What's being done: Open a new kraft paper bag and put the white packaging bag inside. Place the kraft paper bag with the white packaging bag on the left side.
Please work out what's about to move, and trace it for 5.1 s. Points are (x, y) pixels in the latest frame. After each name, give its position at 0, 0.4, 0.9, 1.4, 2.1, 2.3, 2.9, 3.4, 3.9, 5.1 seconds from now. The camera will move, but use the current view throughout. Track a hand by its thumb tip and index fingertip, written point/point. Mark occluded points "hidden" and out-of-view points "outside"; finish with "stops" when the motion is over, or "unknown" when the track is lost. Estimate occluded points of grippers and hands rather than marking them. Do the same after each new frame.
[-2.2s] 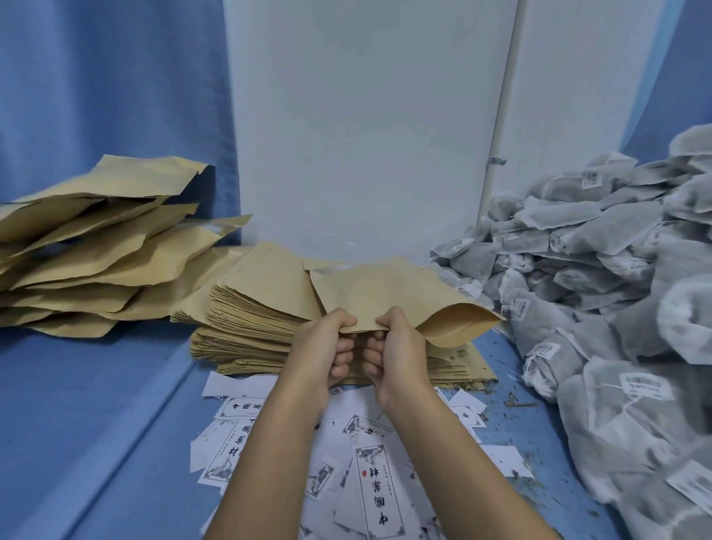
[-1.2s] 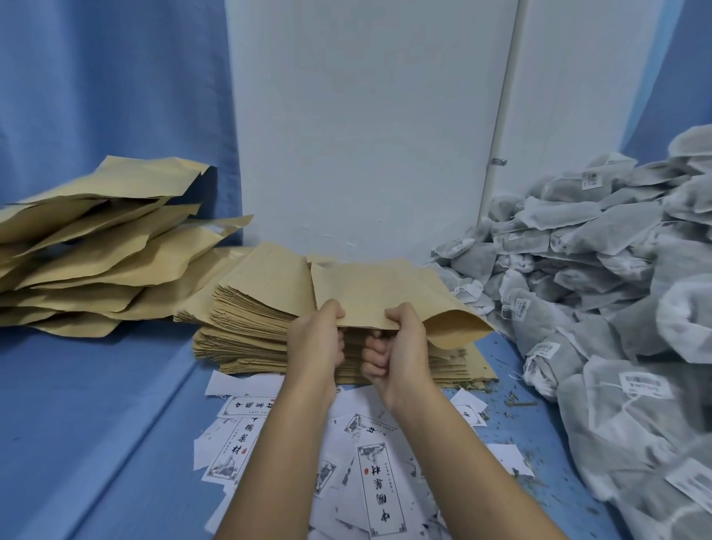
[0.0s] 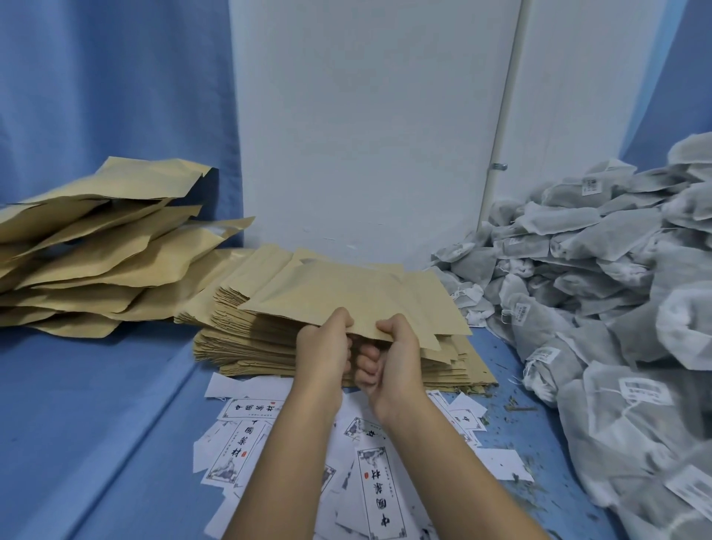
filled kraft paper bag: (337, 298) (322, 293) (309, 291) (307, 291) (336, 299) (342, 300) (329, 297) (254, 273) (54, 103) (23, 177)
kraft paper bag: (434, 301) (434, 301) (434, 301) (434, 301) (434, 301) (434, 301) (434, 301) (434, 301) (434, 301) (350, 277)
left hand: (351, 323)/(346, 334) (353, 323)/(349, 334) (351, 324)/(353, 330) (336, 318)/(341, 336) (348, 325)/(349, 342) (325, 320)/(327, 335) (217, 305)/(251, 315) (258, 297)/(249, 276) (116, 163)/(121, 163) (284, 308)/(295, 305)
right hand: (370, 327)/(373, 340) (374, 331)/(383, 342) (371, 336)/(384, 344) (358, 329)/(371, 342) (367, 322)/(365, 331) (377, 325)/(382, 334) (362, 327)/(367, 339) (338, 322)/(334, 313) (175, 165)/(170, 163) (336, 314)/(342, 326)

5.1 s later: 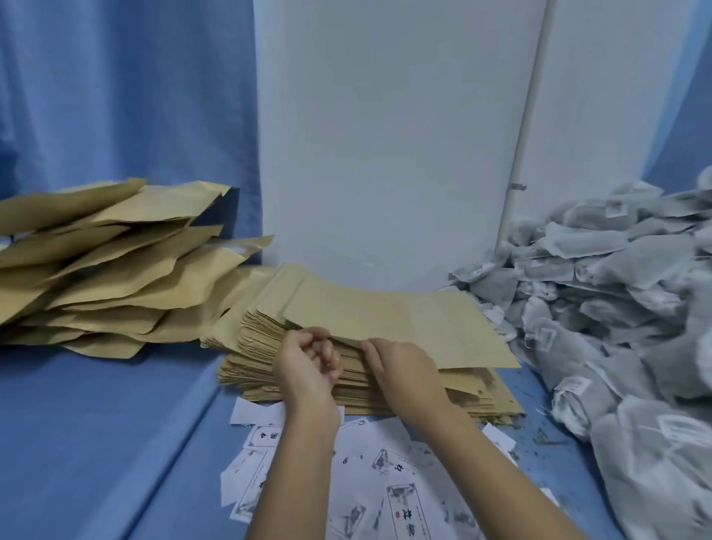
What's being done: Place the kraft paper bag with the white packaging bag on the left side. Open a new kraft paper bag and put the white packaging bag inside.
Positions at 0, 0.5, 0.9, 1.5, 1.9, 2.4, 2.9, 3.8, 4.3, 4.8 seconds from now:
kraft paper bag: (395, 323) (402, 332) (388, 214) (414, 318) (418, 319) (420, 325) (440, 327) (417, 311) (410, 327) (430, 342)
left hand: (311, 336)/(323, 334) (298, 333)/(306, 338) (328, 311)/(353, 255) (388, 345)/(402, 332) (389, 348)/(398, 336) (402, 335)/(399, 338) (367, 354)/(386, 320) (355, 345)/(371, 328) (340, 351)/(332, 332) (359, 315)/(362, 297)
right hand: (361, 341)/(366, 352) (413, 365)/(389, 360) (405, 364)/(377, 340) (404, 353)/(412, 345) (392, 360)/(395, 349) (407, 361)/(420, 358) (416, 348)/(407, 346) (411, 360)/(374, 319) (414, 343)/(415, 309) (428, 326)/(438, 299)

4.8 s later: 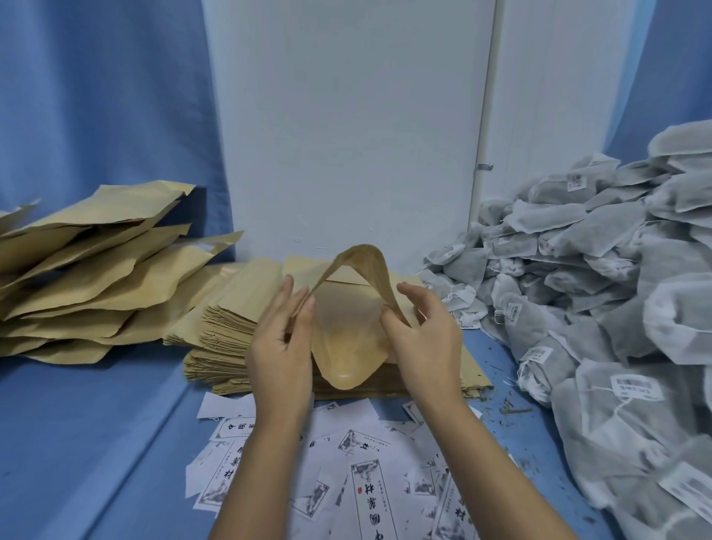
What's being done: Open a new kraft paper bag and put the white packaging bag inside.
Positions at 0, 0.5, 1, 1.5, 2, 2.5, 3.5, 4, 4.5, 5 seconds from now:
kraft paper bag: (350, 312) (361, 302) (379, 264) (400, 236) (395, 239) (389, 270) (318, 266) (325, 287) (353, 291) (365, 294)
white mesh sachet: (458, 297) (458, 297) (458, 297) (440, 281) (443, 273) (466, 305) (441, 322) (395, 316) (378, 325) (368, 298)
white mesh sachet: hidden hidden hidden hidden hidden hidden (388, 316) (432, 336) (482, 360) (482, 360)
left hand: (312, 299)/(313, 281) (343, 300)/(346, 281) (329, 260)/(341, 259) (353, 231)/(367, 249) (346, 233)/(362, 248) (324, 262)/(346, 287) (254, 278)/(255, 248) (333, 293)/(327, 278) (353, 302)/(352, 285) (348, 298)/(350, 285)
right hand: (385, 306)/(395, 279) (442, 293)/(413, 290) (469, 325)/(460, 292) (438, 307)/(424, 285) (451, 291)/(449, 278) (469, 331)/(471, 301) (437, 289)/(425, 306) (412, 276)/(412, 309) (384, 289)/(373, 297) (382, 291)/(369, 292)

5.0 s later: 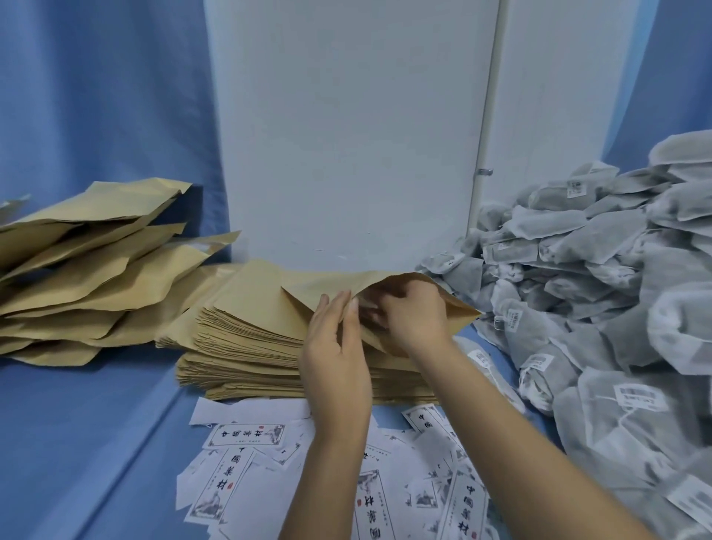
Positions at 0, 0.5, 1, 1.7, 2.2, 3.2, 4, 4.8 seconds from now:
kraft paper bag: (367, 298) (388, 301) (405, 307) (408, 310) (338, 290) (391, 305) (401, 307) (452, 304)
white mesh sachet: (370, 303) (388, 294) (404, 302) (397, 299) (326, 274) hidden hidden (431, 295)
white mesh sachet: (487, 370) (487, 370) (487, 370) (489, 344) (420, 352) hidden hidden (457, 308)
white mesh sachet: (545, 379) (545, 379) (545, 379) (545, 379) (545, 379) (545, 379) (545, 379) (538, 353)
left hand: (350, 303)/(352, 288) (369, 301)/(370, 286) (378, 301)/(374, 288) (356, 295)/(361, 283) (283, 294)/(276, 273) (377, 313)/(373, 294) (387, 320)/(387, 298) (404, 305)/(404, 287)
right hand: (383, 295)/(370, 296) (382, 304)/(388, 326) (471, 324)/(454, 339) (494, 365)/(498, 324) (439, 344)/(416, 317) (393, 287)/(382, 280) (414, 292)/(406, 297) (511, 387)/(519, 359)

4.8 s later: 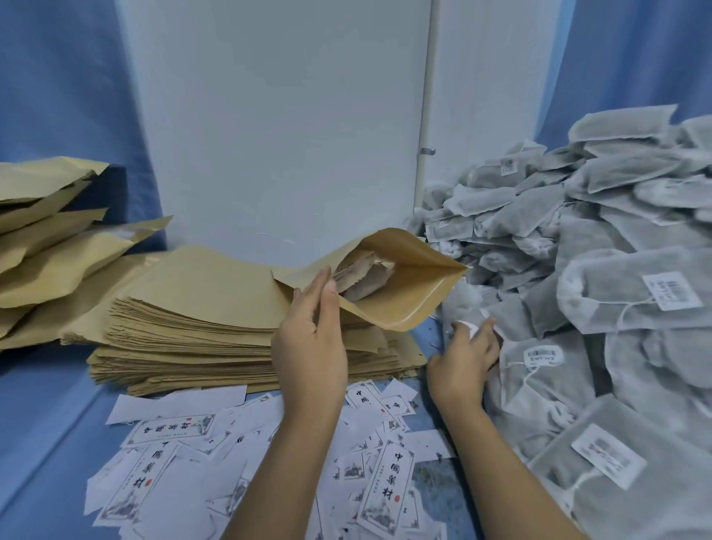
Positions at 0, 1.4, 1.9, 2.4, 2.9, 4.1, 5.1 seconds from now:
kraft paper bag: (376, 278) (281, 282) (303, 277) (300, 276) (298, 285) (287, 289) (292, 282)
white mesh sachet: (356, 271) hidden hidden hidden (277, 274) (271, 280) hidden
white mesh sachet: (370, 281) (293, 281) (290, 284) (287, 287) (284, 290) (274, 293) hidden
white mesh sachet: (469, 323) (352, 277) (340, 271) (321, 283) (311, 277) (302, 272) (302, 275)
white printed paper label: hidden hidden hidden hidden hidden (301, 290) (279, 283)
left hand: (327, 282)/(330, 264) (266, 284)/(262, 264) (289, 292)/(299, 278) (285, 290)/(295, 276) (244, 285)/(251, 271) (233, 289)/(243, 276) (257, 286)/(260, 277)
right hand: (446, 357)/(453, 330) (378, 275)/(364, 260) (363, 270)/(366, 260) (336, 289)/(331, 273) (296, 354)/(278, 366) (316, 298)/(310, 292) (286, 291)/(299, 327)

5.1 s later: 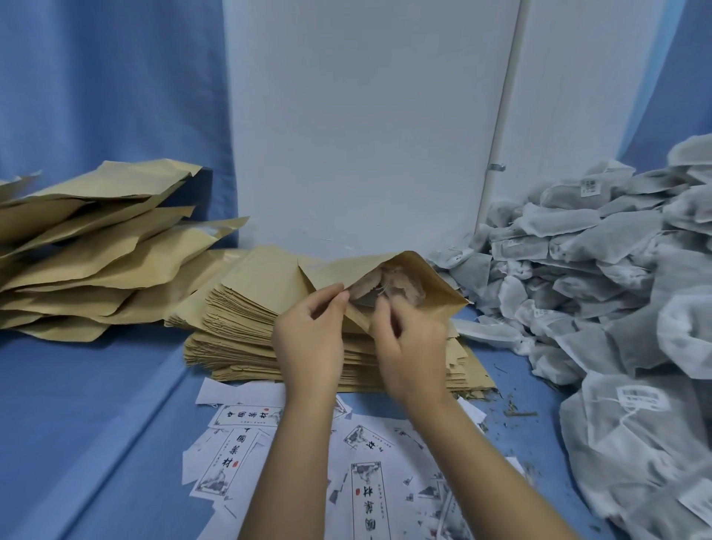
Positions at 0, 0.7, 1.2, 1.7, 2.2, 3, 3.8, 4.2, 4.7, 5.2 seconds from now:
kraft paper bag: (378, 289) (388, 299) (389, 300) (387, 299) (382, 299) (363, 300) (337, 297) (322, 293) (313, 291) (312, 292)
white mesh sachet: (398, 285) (423, 300) (423, 302) hidden hidden hidden hidden hidden hidden hidden
left hand: (343, 290)/(347, 282) (363, 324)/(364, 340) (350, 323)/(342, 335) (358, 327)/(351, 335) (343, 325)/(332, 328) (358, 322)/(363, 338) (355, 323)/(353, 337) (357, 324)/(356, 335) (357, 328)/(356, 342) (343, 322)/(348, 339)
right hand: (375, 298)/(384, 334) (368, 311)/(367, 334) (365, 320)/(365, 337) (371, 328)/(373, 342) (381, 326)/(385, 340) (367, 327)/(372, 342) (377, 328)/(383, 341) (383, 331)/(388, 340) (368, 335)/(381, 345) (381, 325)/(385, 341)

